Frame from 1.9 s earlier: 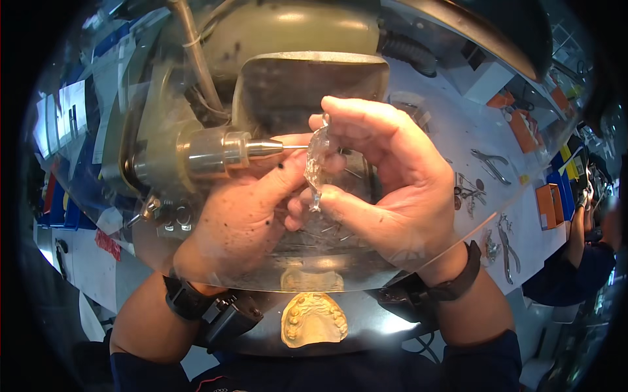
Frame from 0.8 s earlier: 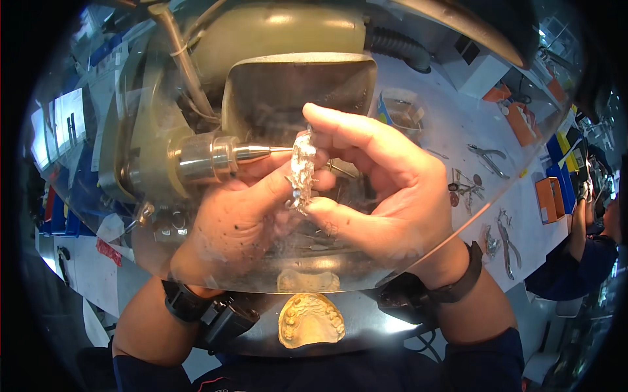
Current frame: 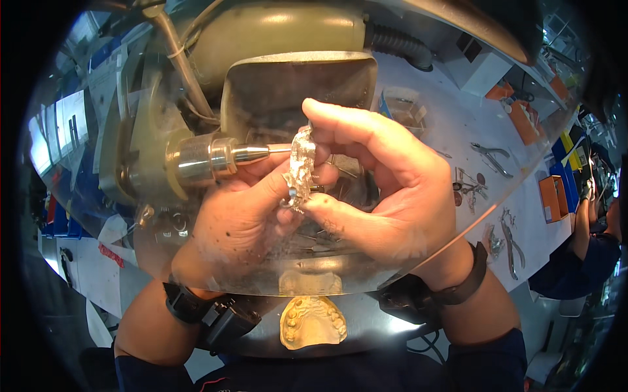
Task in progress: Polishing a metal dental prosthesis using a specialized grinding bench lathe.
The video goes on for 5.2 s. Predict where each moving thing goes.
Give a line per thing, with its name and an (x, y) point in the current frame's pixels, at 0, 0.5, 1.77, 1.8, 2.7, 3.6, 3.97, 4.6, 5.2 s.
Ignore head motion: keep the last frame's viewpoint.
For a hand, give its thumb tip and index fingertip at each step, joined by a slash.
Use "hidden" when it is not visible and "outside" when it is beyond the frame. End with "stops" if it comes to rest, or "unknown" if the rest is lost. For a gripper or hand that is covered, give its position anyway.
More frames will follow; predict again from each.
metal partial denture framework: (301, 167) (355, 177) (329, 191) (330, 192) (337, 182) (344, 164) (355, 167) (350, 165) (345, 161)
left hand: (291, 155)/(320, 152) (310, 172)/(331, 157) (313, 179)/(323, 169) (312, 179)/(322, 169) (320, 197)/(319, 178) (309, 183)/(316, 164) (320, 194)/(328, 185) (314, 185)/(324, 176) (306, 179)/(321, 168)
right hand: (320, 203)/(316, 111) (333, 217)/(338, 122) (331, 224)/(336, 193) (328, 225)/(335, 196) (347, 198)/(337, 185) (354, 177)/(361, 151) (353, 180)/(369, 141) (352, 179)/(367, 145) (353, 183)/(363, 151)

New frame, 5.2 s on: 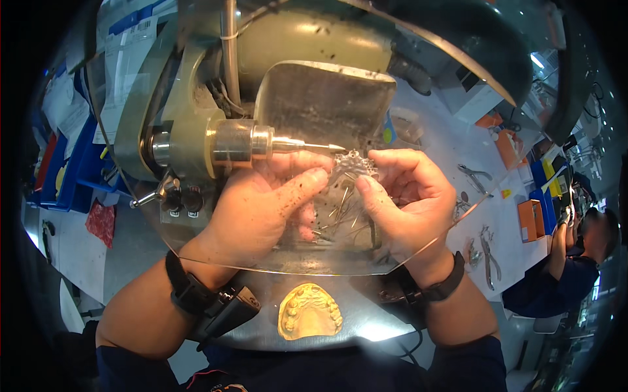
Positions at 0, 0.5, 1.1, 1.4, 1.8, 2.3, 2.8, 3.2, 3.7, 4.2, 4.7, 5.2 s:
metal partial denture framework: (354, 167) (352, 171) (366, 155) (328, 180) (282, 209) stops
pointed grinding bur: (325, 146) (325, 146) (325, 146) (325, 146) (325, 146) (330, 142) (325, 143) (338, 224) hidden hidden hidden hidden
thin fine-tipped bur: hidden hidden hidden hidden hidden hidden hidden hidden hidden hidden (340, 162) (320, 146)
metal chuck release lever: (147, 198) (147, 198) (147, 198) (147, 198) (159, 188) (170, 199) (186, 203) (179, 205) (177, 203) (186, 202) (187, 199) (183, 204)
left hand: (324, 177)/(333, 170) (322, 177)/(332, 173) (320, 176)/(335, 162) (242, 250)/(258, 249) (143, 198)/(145, 185) (184, 188)/(180, 201) (178, 192)/(185, 190) (174, 199)/(175, 190) (173, 199)/(174, 191) (186, 199)/(189, 189) (190, 203)/(193, 193) (185, 204)/(186, 193)
right hand: (362, 186)/(373, 159) (357, 193)/(375, 153) (375, 170)/(384, 148) (345, 188)/(349, 179) (312, 216)/(319, 205) (339, 165)/(344, 157) (342, 154)/(344, 150) (368, 220)/(364, 212) (361, 232)/(359, 218) (355, 229)/(353, 220) (359, 172)/(369, 146) (339, 153)/(360, 137)

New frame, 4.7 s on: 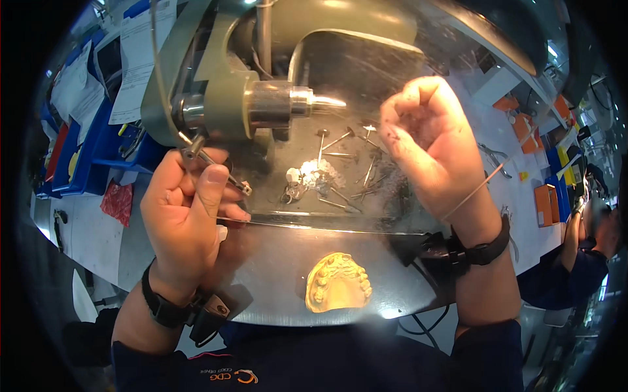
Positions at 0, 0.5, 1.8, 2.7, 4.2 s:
metal partial denture framework: (310, 175) (310, 175) (305, 177) (388, 144) (376, 92)
thin fine-tipped bur: (371, 128) (354, 109) (355, 116) stops
metal chuck release lever: (214, 165) (209, 170) (178, 162) (173, 164) (173, 164)
left hand: (217, 168)/(219, 160) (211, 170)/(211, 161) (164, 183)/(158, 175) (367, 157)/(372, 146) (353, 124)/(360, 103)
right hand: (390, 138)/(401, 112) (371, 117)/(393, 102) (333, 189)/(339, 180) (407, 147)/(412, 125) (380, 137)/(395, 81)

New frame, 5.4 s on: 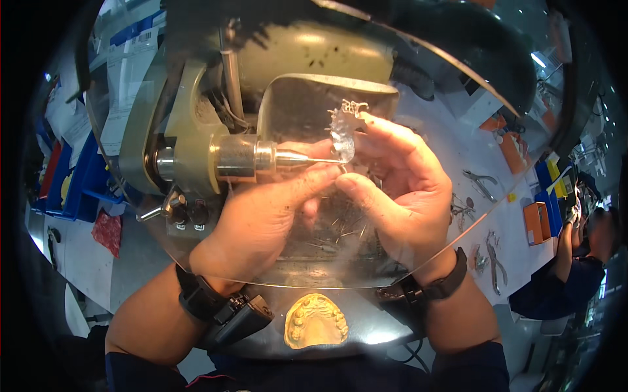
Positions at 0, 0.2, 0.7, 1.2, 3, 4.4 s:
metal partial denture framework: (343, 133) (344, 132) (359, 144) (360, 145) (358, 148) (361, 152)
left hand: (326, 169)/(333, 146) (326, 171)/(336, 149) (329, 174)/(341, 152) (330, 173)/(344, 155) (334, 180)/(346, 169) (330, 179)/(344, 157)
right hand: (350, 185)/(362, 120) (350, 186)/(363, 123) (350, 195)/(380, 146) (342, 194)/(385, 115) (349, 193)/(373, 118) (347, 195)/(383, 130)

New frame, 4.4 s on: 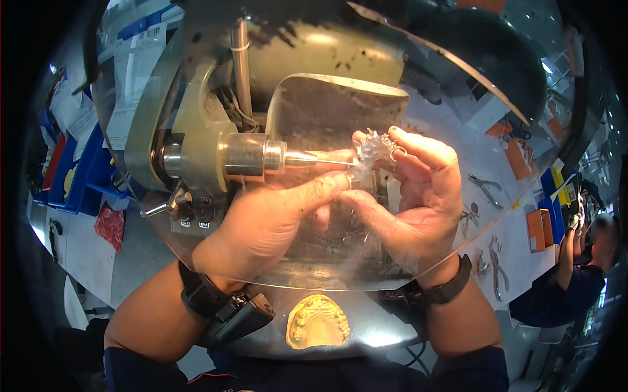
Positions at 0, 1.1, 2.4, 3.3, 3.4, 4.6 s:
right hand: (355, 197)/(393, 133) (353, 199)/(395, 144) (356, 203)/(401, 143) (354, 204)/(388, 136) (355, 205)/(389, 137) (351, 202)/(394, 135)

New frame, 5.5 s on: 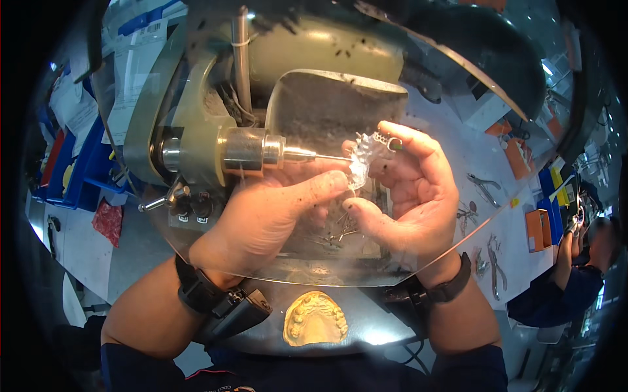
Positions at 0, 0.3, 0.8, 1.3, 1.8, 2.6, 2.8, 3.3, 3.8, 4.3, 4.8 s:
metal partial denture framework: (365, 157) (364, 155) (360, 161) (359, 162) (361, 161) (354, 152) (362, 156) (362, 153) (358, 139) (351, 135) (351, 135)
left hand: (333, 176)/(349, 167) (333, 177)/(347, 167) (331, 179)/(347, 167) (333, 179)/(350, 168) (332, 178)/(350, 172) (332, 173)/(348, 169) (334, 173)/(349, 165) (334, 167)/(350, 154) (329, 168)/(345, 148) (325, 170)/(338, 154) (328, 169)/(340, 154)
right hand: (353, 205)/(384, 126) (352, 204)/(383, 127) (352, 203)/(381, 140) (352, 205)/(381, 127) (352, 205)/(381, 122) (351, 202)/(377, 118) (353, 206)/(382, 123) (354, 193)/(385, 114) (350, 191)/(375, 105) (347, 179)/(366, 102) (347, 180)/(366, 102)

